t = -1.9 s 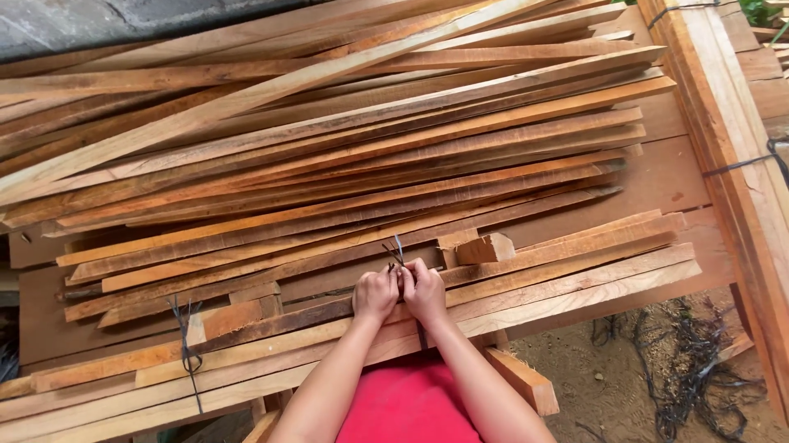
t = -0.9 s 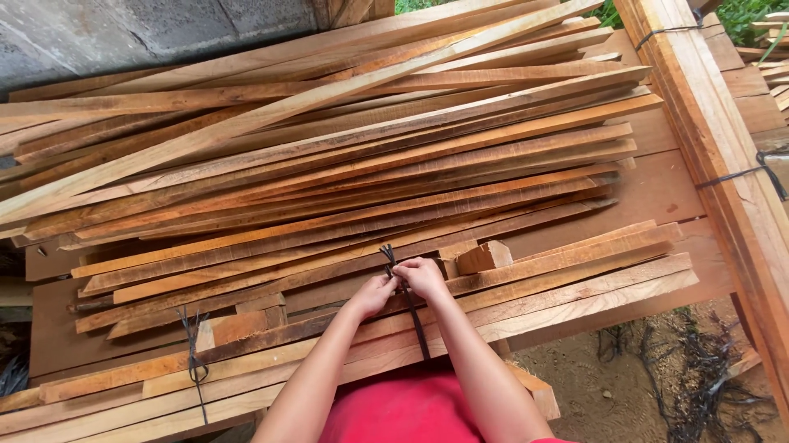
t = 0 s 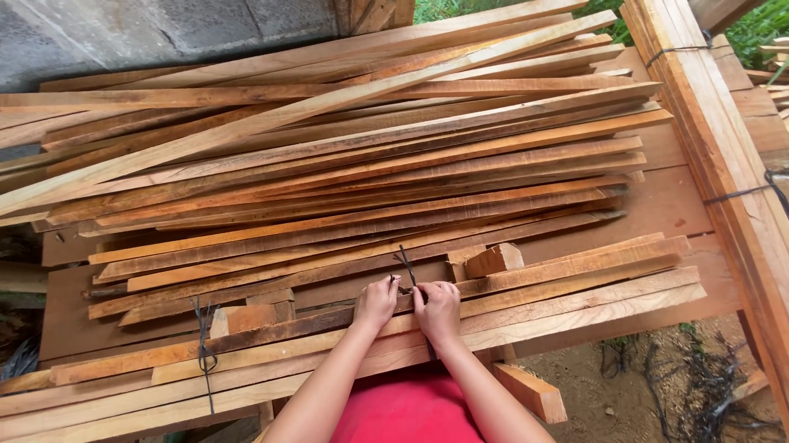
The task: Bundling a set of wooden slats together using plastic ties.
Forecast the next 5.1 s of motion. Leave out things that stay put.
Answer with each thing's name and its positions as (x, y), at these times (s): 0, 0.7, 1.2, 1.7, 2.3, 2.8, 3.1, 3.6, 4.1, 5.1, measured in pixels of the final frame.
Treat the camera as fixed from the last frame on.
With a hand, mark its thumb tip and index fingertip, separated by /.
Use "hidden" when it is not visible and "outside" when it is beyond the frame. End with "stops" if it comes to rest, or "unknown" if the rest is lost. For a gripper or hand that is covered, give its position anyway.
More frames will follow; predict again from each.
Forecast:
black plastic tie: (411, 283) (409, 285) (409, 289) (409, 284) (409, 287) (412, 291) (407, 291) (408, 291) (408, 300) (412, 293)
left hand: (394, 279)/(397, 290) (410, 280)/(411, 284) (409, 278)/(411, 285) (416, 269)/(397, 290) (406, 277)/(405, 293) (409, 293)/(409, 290) (405, 293)/(406, 290) (408, 286)/(405, 286) (412, 287)/(410, 286) (405, 283)/(404, 290)

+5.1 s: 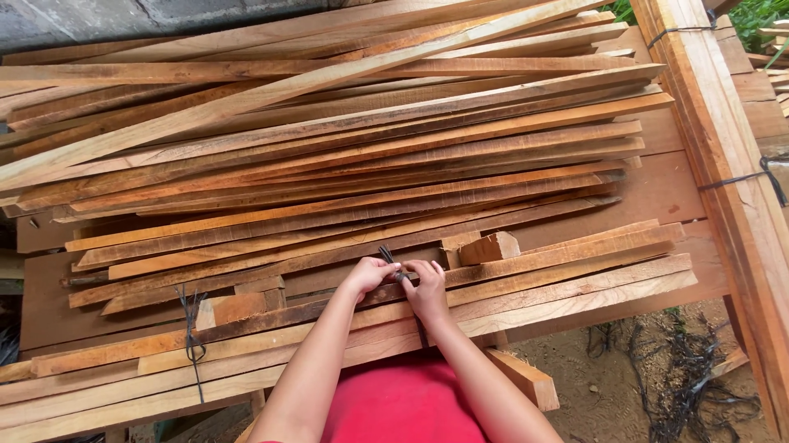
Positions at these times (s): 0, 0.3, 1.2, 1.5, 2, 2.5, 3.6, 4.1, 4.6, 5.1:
left hand: (395, 265)/(394, 273) (397, 259)/(399, 270) (394, 254)/(398, 267) (393, 253)/(396, 265) (388, 258)/(386, 270) (388, 258)/(388, 273) (407, 281)/(403, 288) (390, 274)/(396, 278) (398, 276)/(399, 278) (397, 270)/(400, 275)
right hand: (401, 277)/(401, 266) (400, 265)/(396, 275) (399, 290)/(408, 290) (404, 292)/(408, 286) (409, 292)/(412, 290) (401, 286)/(409, 295) (403, 296)/(411, 310) (398, 268)/(399, 279) (399, 290)/(401, 300) (401, 288)/(403, 299)

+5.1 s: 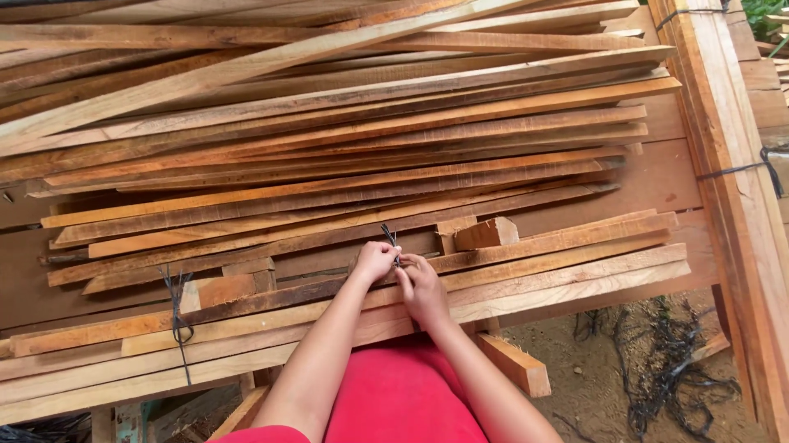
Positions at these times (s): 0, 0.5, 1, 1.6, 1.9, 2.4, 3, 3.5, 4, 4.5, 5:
black plastic tie: (397, 260) (396, 255) (402, 255) (404, 265) (402, 266) (404, 259) (405, 268) (405, 265) (404, 285) (399, 260) (396, 258)
left hand: (394, 253)/(397, 258) (387, 247)/(384, 255) (388, 261)/(413, 250) (396, 264)/(396, 259) stops
right hand: (399, 271)/(401, 282) (398, 260)/(395, 254) (400, 256)/(398, 261) (402, 257)/(400, 257) (396, 261)/(407, 253) (401, 258)/(398, 255) (400, 263)/(404, 269) (398, 265)/(406, 266) (403, 264)/(410, 271) (398, 274)/(408, 283) (394, 265)/(401, 274)

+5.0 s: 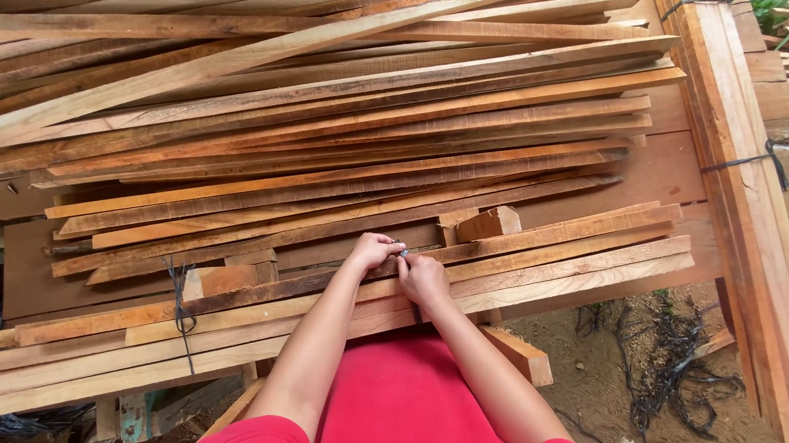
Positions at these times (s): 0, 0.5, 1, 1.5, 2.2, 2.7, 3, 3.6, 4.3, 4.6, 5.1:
black plastic tie: (402, 253) (403, 255) (429, 290) (429, 290) (429, 290) (429, 290) (429, 290) (431, 293) (434, 294) (438, 314) hidden
left hand: (403, 250)/(398, 251) (403, 249)/(399, 245) (353, 292)/(336, 267) (370, 297)/(338, 265) (351, 290)/(347, 266) (350, 294)/(343, 269) (348, 293)/(341, 267) (328, 315)/(334, 307) (332, 347)/(330, 345) (346, 347)/(342, 342) (319, 306)/(330, 295)
right hand: (400, 260)/(406, 270) (399, 266)/(408, 278) (397, 277)/(411, 248) (398, 278)/(413, 244) (365, 284)/(376, 253) (360, 296)/(376, 263) (360, 292)/(373, 263) (363, 296)/(375, 273) (365, 302)/(380, 266) (370, 326)/(381, 274) (373, 320)/(374, 267)

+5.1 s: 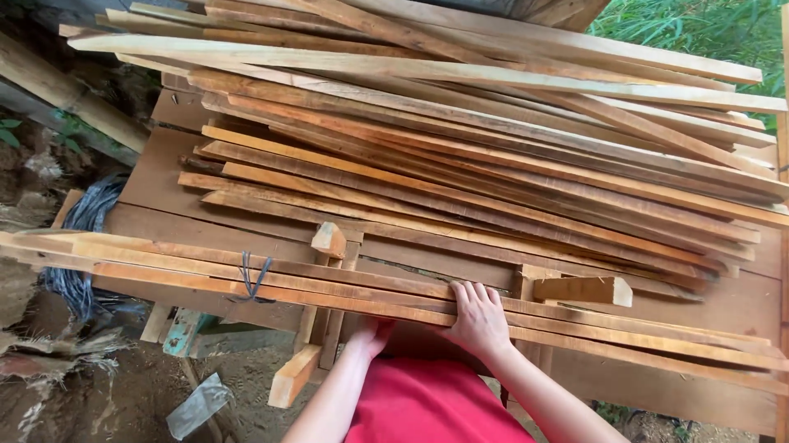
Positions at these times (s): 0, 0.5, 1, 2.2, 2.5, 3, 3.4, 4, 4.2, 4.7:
bundle of wooden slats: (374, 298) (376, 298) (394, 297) (396, 301) (394, 301) stops
black plastic tie: hidden hidden hidden hidden hidden (515, 328) (518, 312) stops
left hand: (368, 303)/(381, 297) (380, 308)/(386, 301) (406, 342)/(396, 343) (425, 327)/(426, 279) (427, 326)/(427, 280) (414, 317)/(424, 287) (434, 330)/(433, 283) (403, 286)/(412, 294) (401, 282)/(410, 294) (379, 268)/(393, 312)
right hand: (433, 332)/(451, 284) (437, 331)/(449, 284) (459, 337)/(469, 290) (449, 331)/(465, 290) (449, 328)/(465, 292) (445, 330)/(455, 293) (435, 281)/(441, 294) (426, 283)/(436, 302) (427, 282)/(431, 295) (441, 340)/(436, 285)

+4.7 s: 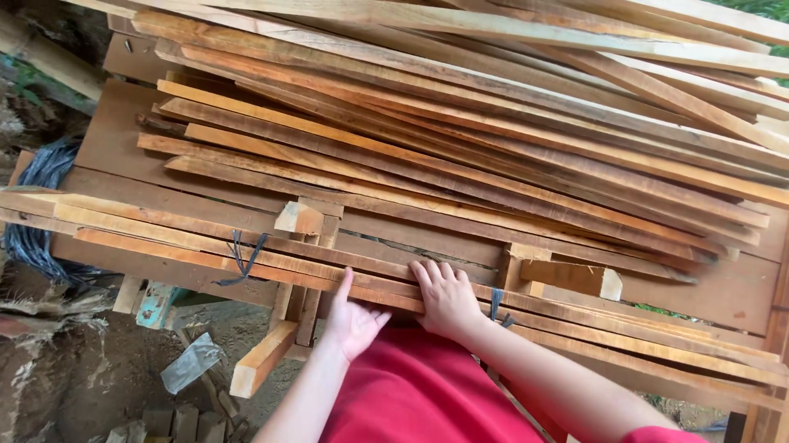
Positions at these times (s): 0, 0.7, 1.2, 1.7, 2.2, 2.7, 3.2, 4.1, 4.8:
bundle of wooden slats: (372, 283) (373, 273) (369, 271) (370, 286) (368, 274) (368, 273) (374, 274) (368, 273) (371, 264)
black plastic tie: (497, 308) (498, 301) (496, 288) (495, 288) (495, 287) (489, 316) (492, 311) (488, 314) (490, 303)
left hand: (351, 246)/(370, 289) (312, 298)/(353, 300) (320, 292)/(352, 295) (312, 269)/(335, 273) (342, 271)/(358, 278) (366, 296)/(372, 302) (445, 320)/(442, 301) (413, 319)/(420, 307) (415, 302)/(426, 290)
right hand: (420, 320)/(417, 262) (412, 313)/(418, 259) (331, 280)/(347, 250) (310, 281)/(327, 251) (325, 287)/(337, 243) (382, 246)/(394, 238) (437, 264)/(444, 271) (492, 335)/(487, 279) (485, 326)/(491, 269)

